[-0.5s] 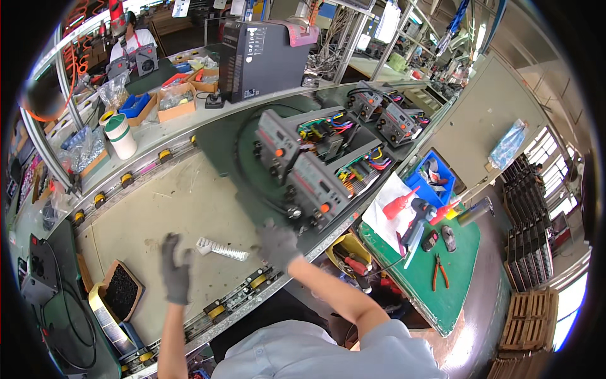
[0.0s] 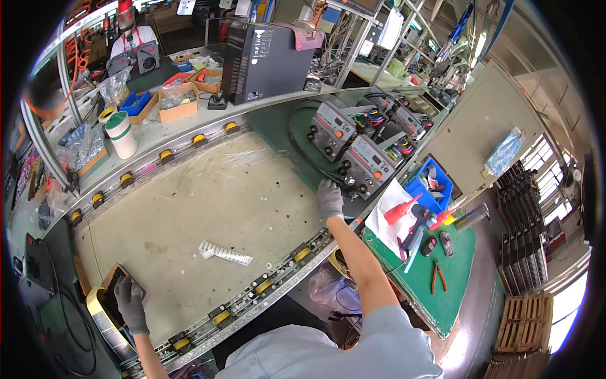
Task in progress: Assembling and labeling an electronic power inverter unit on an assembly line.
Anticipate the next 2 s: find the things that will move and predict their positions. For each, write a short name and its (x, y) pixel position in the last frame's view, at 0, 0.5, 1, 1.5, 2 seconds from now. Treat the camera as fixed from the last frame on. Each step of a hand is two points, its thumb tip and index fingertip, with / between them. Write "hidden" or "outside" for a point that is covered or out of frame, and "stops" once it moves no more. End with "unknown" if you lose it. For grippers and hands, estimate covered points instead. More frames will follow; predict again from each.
green pallet with two inverter units: (327, 152) (329, 147) (340, 122) stops
green pallet with two inverter units: (59, 303) (55, 304) (56, 308) (56, 324) (74, 336)
left hand: (133, 287)/(128, 279) (93, 327)/(82, 327) (92, 328)/(85, 333) (95, 326)/(89, 336) (129, 309)/(112, 317)
right hand: (324, 192)/(326, 183) (320, 190)/(330, 180) (358, 151)/(360, 149) (226, 190)/(214, 185) (138, 280)/(137, 278)

